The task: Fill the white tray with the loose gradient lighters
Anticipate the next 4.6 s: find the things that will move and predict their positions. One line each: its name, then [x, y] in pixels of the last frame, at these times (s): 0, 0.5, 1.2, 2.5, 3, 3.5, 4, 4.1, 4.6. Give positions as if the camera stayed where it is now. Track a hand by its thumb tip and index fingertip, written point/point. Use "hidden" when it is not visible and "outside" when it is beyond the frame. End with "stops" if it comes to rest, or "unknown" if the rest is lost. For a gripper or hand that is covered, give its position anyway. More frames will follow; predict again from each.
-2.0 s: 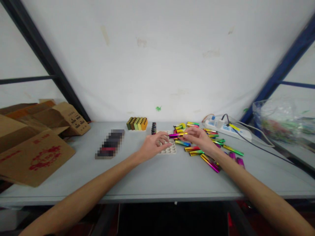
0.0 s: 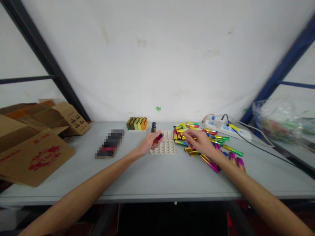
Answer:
magenta-gold gradient lighter: [157, 139] [155, 140] [153, 134] [154, 139] stops
blue-gold gradient lighter: [182, 143] [182, 143] [182, 143] [182, 143] [182, 142] [178, 137] [169, 143] [168, 143] [163, 136]
left hand: [163, 131]/[158, 144] [161, 134]/[155, 143] [155, 125]/[158, 131] [155, 138]/[158, 135] [157, 137]/[160, 132] [166, 138]/[165, 133] [171, 147]/[166, 144] [171, 147]/[167, 144] [169, 140]/[166, 138]
right hand: [184, 134]/[184, 139] [184, 135]/[185, 142] [184, 137]/[183, 140] [185, 137]/[183, 139] [183, 145]/[185, 144] [180, 141]/[179, 138] [177, 147]/[175, 143] [177, 147]/[175, 142] [181, 140]/[178, 140]

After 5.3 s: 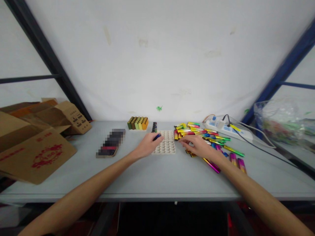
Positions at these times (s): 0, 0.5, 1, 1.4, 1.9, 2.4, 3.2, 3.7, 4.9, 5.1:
blue-gold gradient lighter: [157, 138] [158, 138] [151, 128] [152, 134] [154, 139] stops
red-gold gradient lighter: hidden hidden hidden hidden hidden [189, 138] [189, 139] [178, 141] [163, 139] [160, 140]
left hand: [164, 136]/[157, 144] [168, 138]/[162, 140] [159, 128]/[157, 129] [160, 135]/[160, 134] [156, 138]/[156, 138] [156, 141]/[157, 140] [158, 135]/[158, 137] [172, 147]/[172, 141] [172, 139]/[165, 146] [169, 139]/[159, 147]
right hand: [183, 143]/[179, 144] [183, 143]/[179, 144] [183, 143]/[180, 144] [183, 143]/[180, 144] [184, 143]/[181, 144] [189, 139]/[185, 137] [190, 139]/[188, 138] [180, 145]/[179, 140] [186, 137]/[183, 137] [185, 139]/[183, 140]

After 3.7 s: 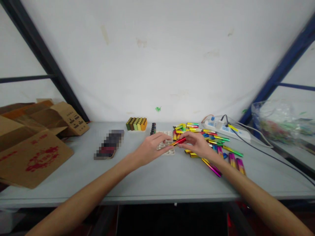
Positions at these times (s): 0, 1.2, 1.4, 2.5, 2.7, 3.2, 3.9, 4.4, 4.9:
red-gold gradient lighter: [177, 142] [163, 140] [160, 141] [151, 135] [149, 138] [153, 143] [153, 144] [152, 144] hidden
blue-gold gradient lighter: hidden hidden hidden hidden hidden hidden hidden [189, 133] [181, 137]
left hand: [172, 148]/[171, 142] [172, 139]/[164, 147] [169, 140]/[158, 148] [156, 125]/[158, 131] [157, 130]/[160, 133] [157, 144]/[157, 142] [157, 146]/[158, 142] [159, 137]/[158, 139] [170, 144]/[168, 144]
right hand: [179, 146]/[179, 141] [185, 138]/[183, 138] [185, 140]/[182, 141] [184, 141]/[181, 141] [184, 141]/[181, 141] [184, 141]/[181, 142] [187, 139]/[184, 138] [189, 136]/[184, 133] [185, 138]/[182, 135]

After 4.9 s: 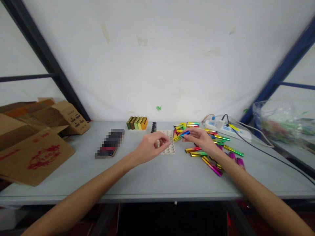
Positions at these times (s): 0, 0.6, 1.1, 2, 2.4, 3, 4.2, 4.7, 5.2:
blue-gold gradient lighter: [181, 136] [172, 146] [165, 141] [163, 144] [157, 134] [153, 144] stops
left hand: [170, 143]/[168, 143] [176, 149]/[177, 146] [173, 143]/[166, 147] [173, 144]/[165, 149] [163, 135]/[160, 136] [156, 144]/[157, 143] [157, 136]/[156, 135] [155, 130]/[153, 134] [153, 129]/[151, 133]
right hand: [185, 137]/[182, 134] [186, 135]/[182, 132] [187, 132]/[186, 136] [184, 139]/[182, 140] [184, 139]/[181, 140] [184, 140]/[181, 142] [192, 135]/[189, 131] [195, 135]/[193, 132] [200, 123]/[197, 124]

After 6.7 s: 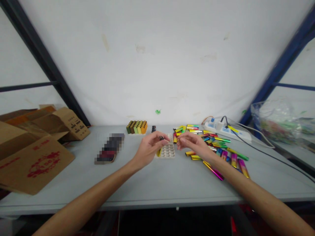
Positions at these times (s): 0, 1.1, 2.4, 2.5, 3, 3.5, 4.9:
silver-gold gradient lighter: [160, 147] [154, 141] [159, 127] [159, 128] stops
left hand: [169, 140]/[164, 144] [159, 140]/[151, 146] [163, 126]/[161, 125] [162, 127]/[161, 126] [162, 129]/[160, 128] [161, 129]/[159, 128] [166, 126]/[157, 127]
right hand: [182, 141]/[179, 141] [183, 141]/[182, 145] [182, 145]/[183, 149] stops

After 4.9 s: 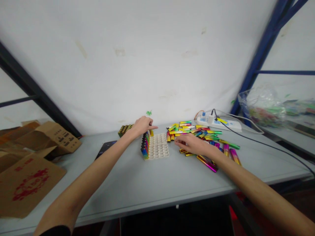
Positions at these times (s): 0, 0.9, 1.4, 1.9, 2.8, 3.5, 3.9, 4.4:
red-gold gradient lighter: hidden hidden [176, 135] [173, 136] [174, 136] [160, 141] [150, 137] [152, 149]
left hand: [158, 127]/[149, 128] [156, 126]/[149, 130] [153, 134]/[151, 142] [169, 161]/[163, 171] [170, 152]/[167, 152] [156, 138]/[157, 135] [154, 137]/[157, 135] [160, 146]/[152, 157]
right hand: [177, 144]/[176, 148] [177, 142]/[175, 144] [177, 140]/[173, 137] [176, 139]/[171, 139] [174, 135]/[174, 129] [171, 146]/[170, 145] [175, 141]/[174, 143] [175, 142]/[175, 144]

